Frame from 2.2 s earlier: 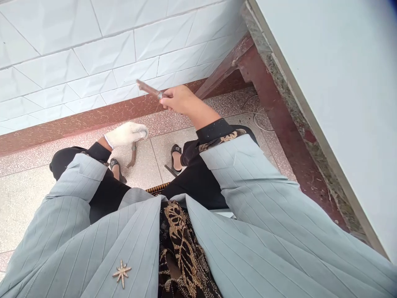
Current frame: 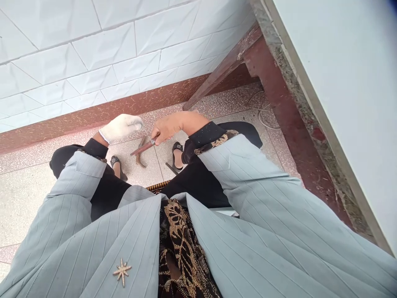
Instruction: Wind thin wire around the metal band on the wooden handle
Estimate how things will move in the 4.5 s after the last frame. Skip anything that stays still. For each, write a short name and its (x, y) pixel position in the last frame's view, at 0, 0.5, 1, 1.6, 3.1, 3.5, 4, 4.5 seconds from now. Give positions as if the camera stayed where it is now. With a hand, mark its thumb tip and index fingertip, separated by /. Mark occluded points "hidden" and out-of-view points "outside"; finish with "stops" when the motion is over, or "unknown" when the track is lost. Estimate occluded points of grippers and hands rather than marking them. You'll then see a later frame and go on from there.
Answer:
wooden handle with metal band: (154, 141) (154, 95) (151, 106) (154, 141) (153, 140) (160, 109) (157, 96) (157, 109)
small coil of thin wire: (138, 125) (145, 129) (130, 115) (131, 118) (137, 124) (142, 132) (141, 129) (145, 142)
curved piece of wood: (138, 153) (138, 152) (135, 153) (130, 153) (132, 153) (142, 153) (138, 150) hidden
left hand: (139, 126)/(140, 129) (147, 129)/(147, 134) (134, 116)/(135, 121) (133, 119)/(135, 122) (139, 125)/(139, 128) (145, 133)/(145, 138) (142, 130)/(144, 134) (146, 143)/(146, 148)
right hand: (160, 143)/(162, 143) (147, 99)/(152, 106) (145, 115)/(149, 117) (159, 143)/(163, 144) (155, 143)/(160, 142) (160, 109)/(164, 110) (145, 107)/(153, 111) unknown

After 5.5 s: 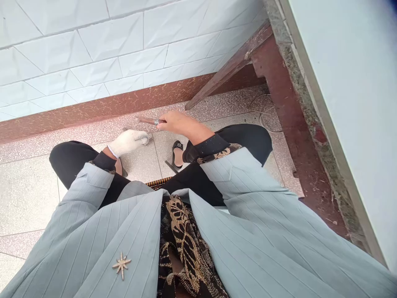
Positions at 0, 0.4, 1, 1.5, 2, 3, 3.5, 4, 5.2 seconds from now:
wooden handle with metal band: (158, 122) (156, 114) (157, 143) (157, 115) (153, 121) (158, 135) (157, 111) (157, 123) (161, 108)
small coil of thin wire: (145, 139) (144, 136) (145, 140) (148, 144) (141, 133) (147, 141) (148, 140) (144, 131) (150, 139)
curved piece of wood: hidden (146, 142) (137, 136) (129, 132) (144, 142) (127, 132) (127, 132) (146, 144) (147, 143)
left hand: (144, 140)/(144, 145) (144, 137)/(144, 142) (144, 141)/(144, 145) (149, 144)/(148, 148) (143, 134)/(144, 138) (147, 141)/(147, 145) (148, 140)/(149, 144) (143, 130)/(145, 135) (150, 139)/(152, 142)
right hand: (158, 128)/(162, 131) (149, 123)/(156, 127) (159, 143)/(162, 146) (159, 120)/(159, 124) (153, 129)/(155, 132) (161, 138)/(163, 141) (157, 116)/(158, 120) (155, 131)/(160, 133) (162, 114)/(161, 117)

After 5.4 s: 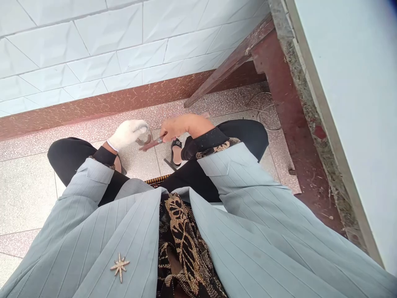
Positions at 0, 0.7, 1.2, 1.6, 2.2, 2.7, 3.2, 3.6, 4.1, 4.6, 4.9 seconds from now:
wooden handle with metal band: (160, 110) (159, 126) (161, 97) (158, 124) (163, 127) (159, 106) (160, 108) (164, 137) (161, 104) (165, 102) (163, 96)
small coil of thin wire: (143, 129) (147, 132) (148, 131) (140, 122) (146, 130) (152, 133) (143, 123) (146, 130) (153, 137) (144, 123) (155, 138)
curved piece of wood: (146, 141) (142, 144) (140, 143) (137, 142) (146, 146) (132, 159) (140, 142) (138, 148) (138, 146) (139, 144) (134, 153)
left hand: (143, 129)/(145, 132) (147, 133)/(147, 137) (149, 132)/(151, 136) (142, 124)/(144, 128) (145, 130)/(148, 133) (154, 134)/(156, 137) (143, 124)/(148, 128) (145, 129)/(148, 131) (153, 138)/(155, 142) (145, 124)/(149, 128) (155, 139)/(156, 142)

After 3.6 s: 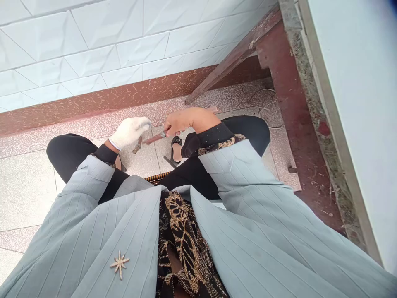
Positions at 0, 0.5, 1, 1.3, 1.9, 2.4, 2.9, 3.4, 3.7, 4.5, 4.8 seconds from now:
wooden handle with metal band: (164, 134) (162, 101) (166, 97) (163, 92) (165, 91) (163, 125) (173, 78) (169, 118) (167, 110) (167, 112) (175, 73)
small coil of thin wire: (146, 127) (153, 134) (144, 119) (155, 135) (151, 127) (151, 129) (154, 129) (151, 128) (138, 116) (141, 120) (148, 123)
curved piece of wood: (138, 145) (138, 143) (138, 142) (134, 150) (137, 150) (140, 151) (144, 145) (148, 140) (137, 138) (135, 139) (134, 146)
left hand: (145, 126)/(148, 128) (153, 135)/(155, 139) (145, 121)/(149, 125) (155, 136)/(157, 139) (151, 128)/(153, 132) (150, 130)/(153, 134) (154, 130)/(157, 134) (151, 128)/(153, 129) (140, 114)/(146, 116) (143, 116)/(147, 120) (147, 124)/(151, 126)
right hand: (166, 134)/(171, 135) (160, 108)/(163, 111) (163, 109)/(165, 111) (160, 98)/(161, 105) (159, 97)/(166, 102) (167, 127)/(170, 130) (166, 85)/(173, 93) (172, 122)/(175, 123) (165, 118)/(161, 119) (164, 120)/(162, 120) (167, 79)/(174, 87)

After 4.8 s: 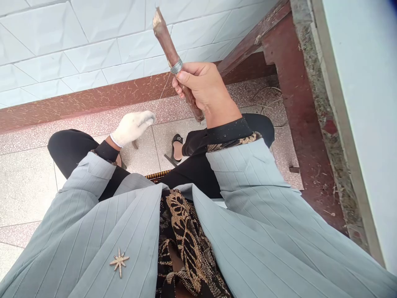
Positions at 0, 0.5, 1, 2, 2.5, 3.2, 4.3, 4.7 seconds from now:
wooden handle with metal band: (177, 68) (172, 107) (162, 84) (163, 120) (163, 89) (163, 96) (168, 94) (169, 71)
small coil of thin wire: (150, 121) (144, 110) (150, 98) (144, 98) (149, 116) (148, 110) (140, 94) (150, 107)
curved piece of wood: (135, 143) (134, 138) (136, 131) (136, 123) (142, 130) (139, 129) (133, 131) (136, 131)
left hand: (148, 121)/(152, 124) (144, 110)/(148, 111) (148, 101)/(148, 108) (144, 97)/(147, 102) (149, 115)/(148, 119) (148, 110)/(149, 115) (144, 98)/(145, 104) (151, 107)/(153, 112)
right hand: (169, 74)/(176, 83) (167, 118)/(167, 117) (164, 92)/(167, 95) (168, 123)/(171, 125) (165, 96)/(166, 99) (166, 101)/(166, 106) (161, 101)/(163, 105) (167, 80)/(169, 85)

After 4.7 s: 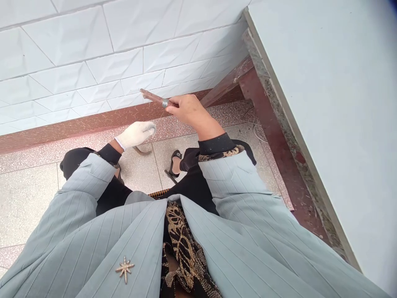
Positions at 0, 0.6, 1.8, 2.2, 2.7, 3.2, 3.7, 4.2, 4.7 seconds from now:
wooden handle with metal band: (167, 103) (168, 98) (164, 139) (167, 102) (157, 127) (168, 122) (169, 100) (162, 147) (169, 102)
small coil of thin wire: (151, 131) (154, 134) (148, 132) (154, 134) (147, 122) (152, 131) (154, 131) (149, 129) (152, 135)
curved piece of wood: (140, 151) (142, 151) (143, 153) (144, 153) (146, 147) (146, 158) (144, 154) (146, 148) (149, 151)
left hand: (152, 131)/(154, 135) (154, 135)/(156, 140) (148, 132)/(149, 137) (154, 133)/(155, 138) (149, 122)/(151, 126) (152, 132)/(152, 137) (156, 133)/(157, 137) (150, 129)/(150, 132) (154, 135)/(153, 140)
right hand: (165, 109)/(167, 112) (162, 103)/(165, 109) (168, 140)/(171, 143) (162, 106)/(167, 113) (155, 135)/(161, 138) (169, 127)/(173, 129) (163, 104)/(169, 111) (165, 152)/(171, 150) (165, 108)/(170, 112)

